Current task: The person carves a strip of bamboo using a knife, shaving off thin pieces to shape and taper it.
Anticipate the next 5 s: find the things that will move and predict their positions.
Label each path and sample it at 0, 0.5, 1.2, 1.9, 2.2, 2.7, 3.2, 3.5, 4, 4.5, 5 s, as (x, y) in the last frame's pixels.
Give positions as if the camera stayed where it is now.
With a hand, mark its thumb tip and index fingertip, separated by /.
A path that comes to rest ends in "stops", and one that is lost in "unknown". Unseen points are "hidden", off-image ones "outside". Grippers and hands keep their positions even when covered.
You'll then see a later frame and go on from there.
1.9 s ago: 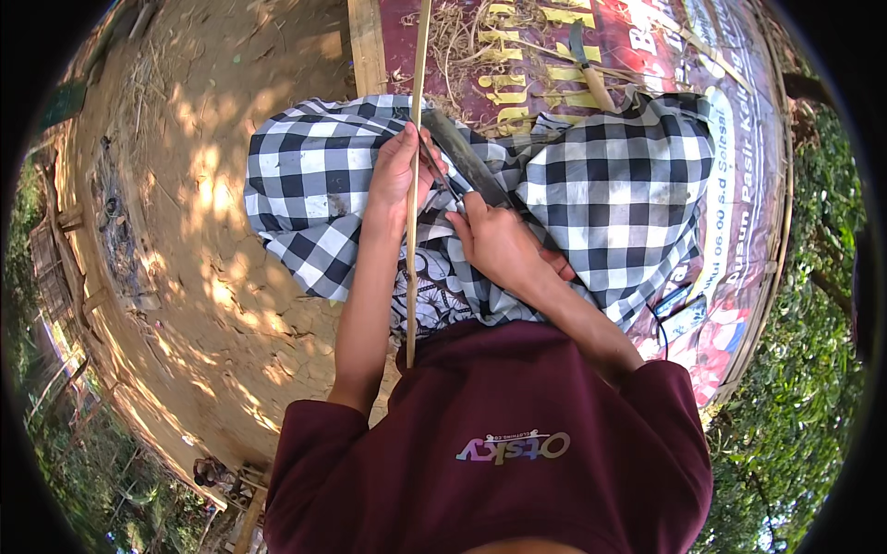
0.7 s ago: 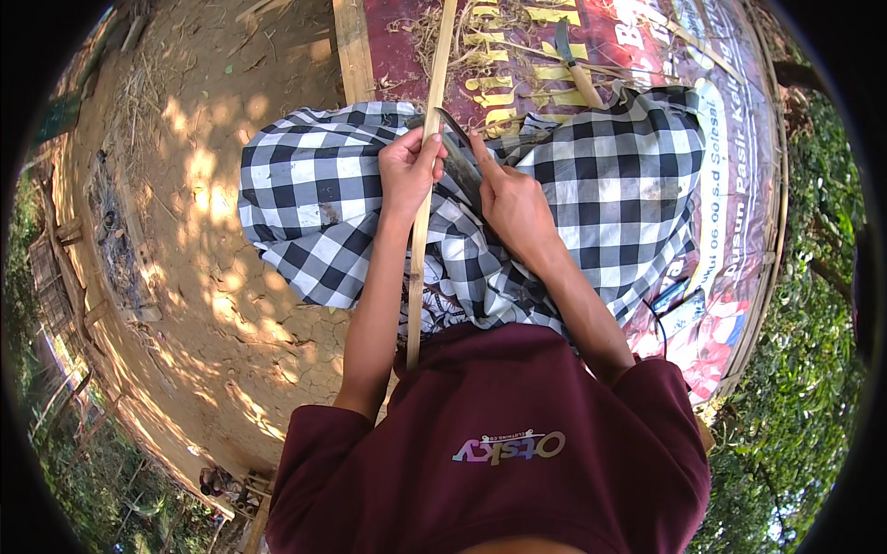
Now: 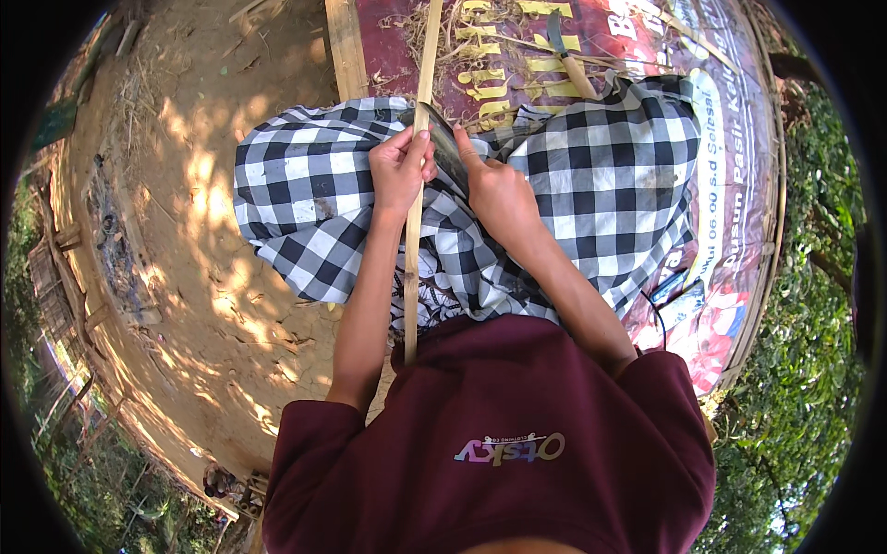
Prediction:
long bamboo strip: (421, 118) (428, 120) (395, 111) (438, 115) (442, 117) (443, 122) (442, 124) (442, 122) (443, 123) (447, 128) (446, 130)
straight knife with wooden handle: (452, 132) (455, 138) (499, 148) (445, 120) (446, 109) (450, 108) (451, 108) (453, 111) (451, 110) (451, 108) (451, 116)
left hand: (427, 134)/(437, 129) (431, 139)/(442, 137) (399, 126)/(411, 129) (443, 139)/(449, 143) (447, 141)/(454, 143) (449, 139)/(453, 152) (448, 141)/(453, 150) (448, 139)/(454, 148) (449, 141)/(458, 142) (453, 148)/(459, 158) (449, 147)/(455, 157)
right hand: (482, 182)/(461, 132) (486, 191)/(465, 139) (515, 196)/(505, 146) (459, 138)/(469, 140) (459, 131)/(470, 135) (459, 127)/(471, 130) (460, 127)/(472, 134) (460, 130)/(472, 135) (458, 129)/(472, 134) (456, 125)/(468, 131) (458, 134)/(470, 140)

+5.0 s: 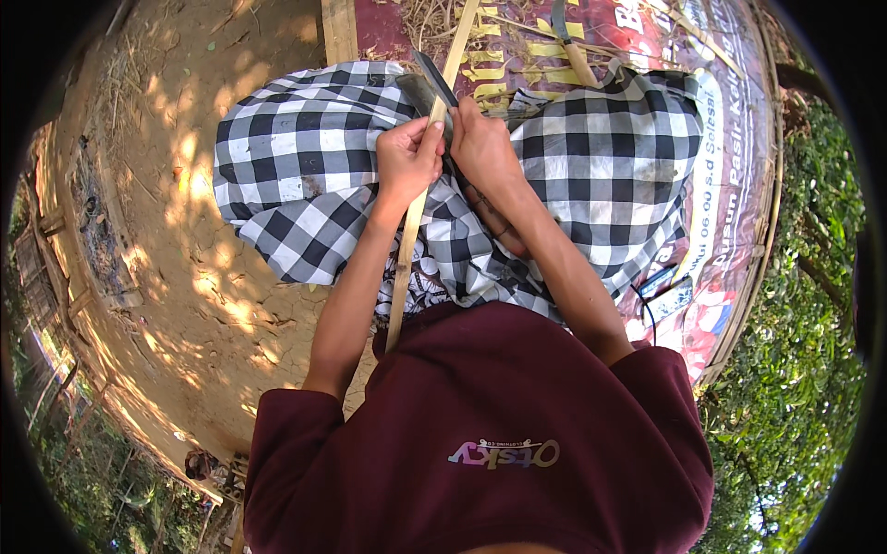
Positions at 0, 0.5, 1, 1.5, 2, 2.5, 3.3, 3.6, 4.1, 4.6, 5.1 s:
long bamboo strip: (439, 107) (415, 97) (424, 97) (430, 99) (425, 91) (433, 90) hidden (65, 132) (237, 148) (212, 214) (222, 222)
straight knife with wooden handle: (446, 93) (447, 109) (450, 109) (452, 108) (490, 128) (485, 104) (494, 63) (473, 71) (578, 60) (375, 169) (356, 183)
left hand: (442, 125)/(448, 135) (420, 107)/(432, 110) (432, 114)/(442, 119) (434, 115)/(442, 120) (428, 109)/(436, 114) (435, 112)/(441, 111) outside unknown
right hand: (452, 111)/(464, 119) (456, 128)/(468, 133) (457, 126)/(470, 132) (462, 129)/(476, 134) (497, 146)/(505, 153) (492, 127)/(499, 136) (494, 101)/(497, 108) (450, 114)/(479, 65) (530, 82)/(541, 78) (405, 197)/(411, 187) (401, 204)/(399, 196)

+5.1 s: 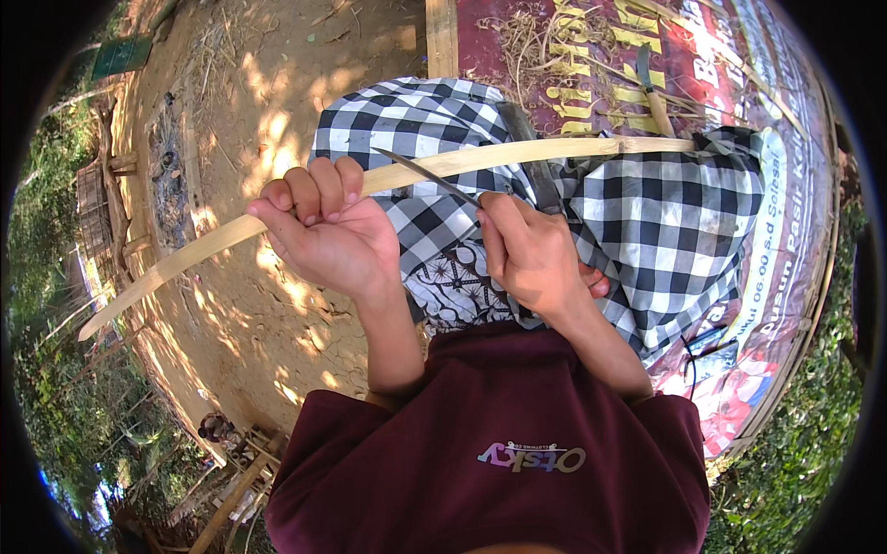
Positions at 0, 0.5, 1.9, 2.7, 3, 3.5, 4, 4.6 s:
long bamboo strip: (326, 191) (321, 173) (327, 170) (329, 161) (329, 178) (323, 176) (333, 153) (328, 149)
straight knife with wooden handle: (450, 188) (453, 174) (440, 173) (457, 182) (429, 172) (546, 204) (511, 198) (487, 174)
left hand: (244, 207)/(288, 207) (247, 170)/(297, 175) (257, 163)/(304, 171) (262, 157)/(305, 167) (268, 164)/(308, 170) (265, 168)/(306, 175) (249, 148)/(306, 158) (239, 149)/(300, 155)
right hand: (487, 216)/(487, 207) (485, 203)/(487, 195) (485, 208)/(486, 198) (497, 222)/(493, 208) (486, 207)/(480, 194) (552, 237)/(552, 230) (532, 223)/(541, 221) (519, 203)/(529, 203)

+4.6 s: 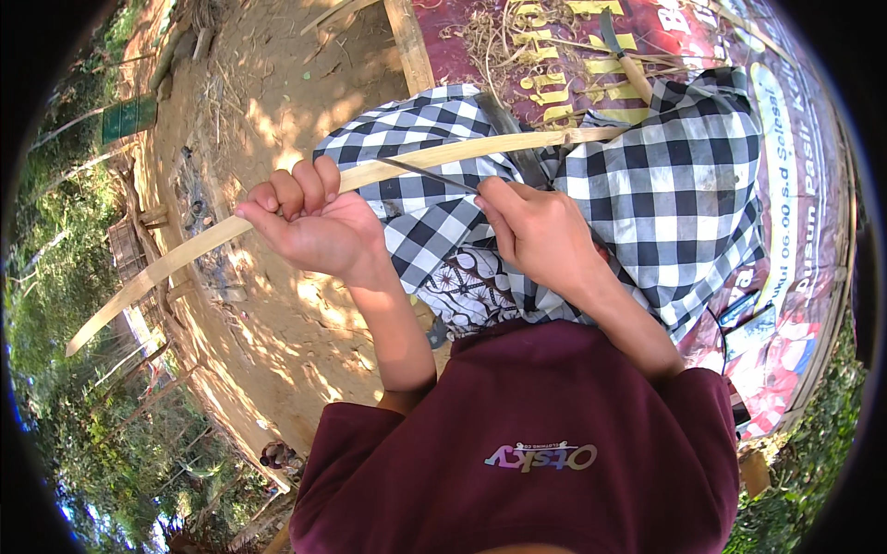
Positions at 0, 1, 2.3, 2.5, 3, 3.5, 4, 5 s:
long bamboo strip: (298, 195) (104, 123) (296, 79) (307, 69) (296, 68) (295, 69) (259, 100) (275, 77)
straight knife with wooden handle: (452, 183) (513, 103) (427, 103) (452, 98) (437, 96) (434, 99) (514, 105) (573, 83)
right hand: (489, 203)/(499, 200) (541, 128)/(551, 129) (470, 127)/(489, 130) (485, 122)/(502, 129) (470, 116)/(491, 120) (466, 123)/(483, 124) (559, 134)/(564, 136) (575, 108)/(591, 101)

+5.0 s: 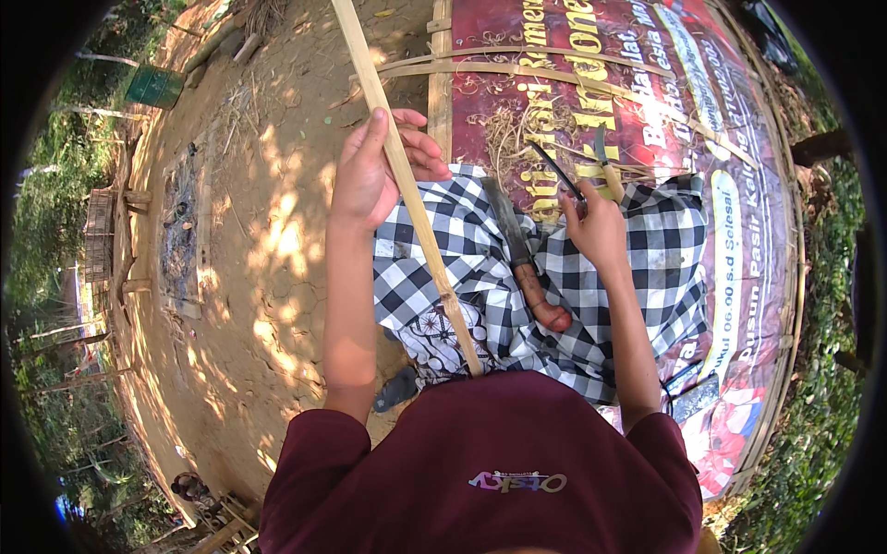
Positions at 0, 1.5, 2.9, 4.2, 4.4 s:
long bamboo strip: (377, 104) (486, 117) (481, 138) (498, 160) (495, 158)
straight knife with wooden handle: (565, 180) (575, 203) (565, 142) (477, 237) (475, 237)
left hand: (378, 106)/(416, 127) (481, 229)/(490, 256) (471, 247)/(499, 256) (485, 243)/(492, 242) (486, 245)/(493, 232)
right hand: (563, 200)/(576, 196) (511, 276)/(534, 249) (583, 177)/(574, 170) (504, 245)/(524, 237) (503, 247)/(523, 238)

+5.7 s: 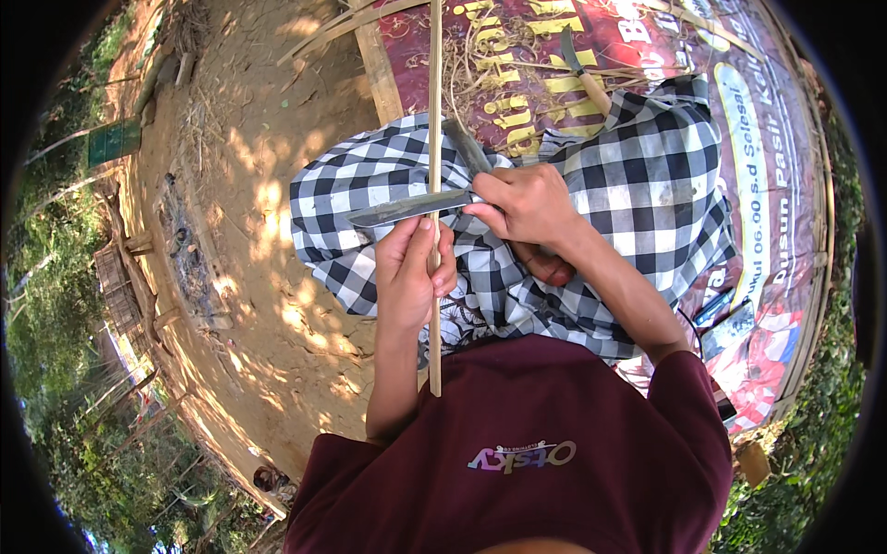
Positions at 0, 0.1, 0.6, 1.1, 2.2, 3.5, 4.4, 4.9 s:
long bamboo strip: (435, 118) (429, 117) (437, 122) (437, 129) (444, 127) (469, 117) (445, 115) (431, 123)
straight knife with wooden handle: (435, 202) (434, 188) (434, 202) (526, 59) (446, 175) (502, 27) (436, 187) (442, 175)
left hand: (425, 214)/(446, 227) (424, 213)/(448, 214) (429, 221)/(455, 205) (422, 247)/(449, 227) (435, 227)/(459, 205) (447, 260)/(470, 238) (441, 251)/(456, 219) (429, 253)/(450, 227)
right hand: (464, 209)/(492, 196) (470, 181)/(498, 175) (466, 208)/(493, 195) (536, 93)/(556, 103) (473, 186)/(504, 176) (498, 82)/(533, 90) (464, 198)/(510, 180) (465, 201)/(506, 186)

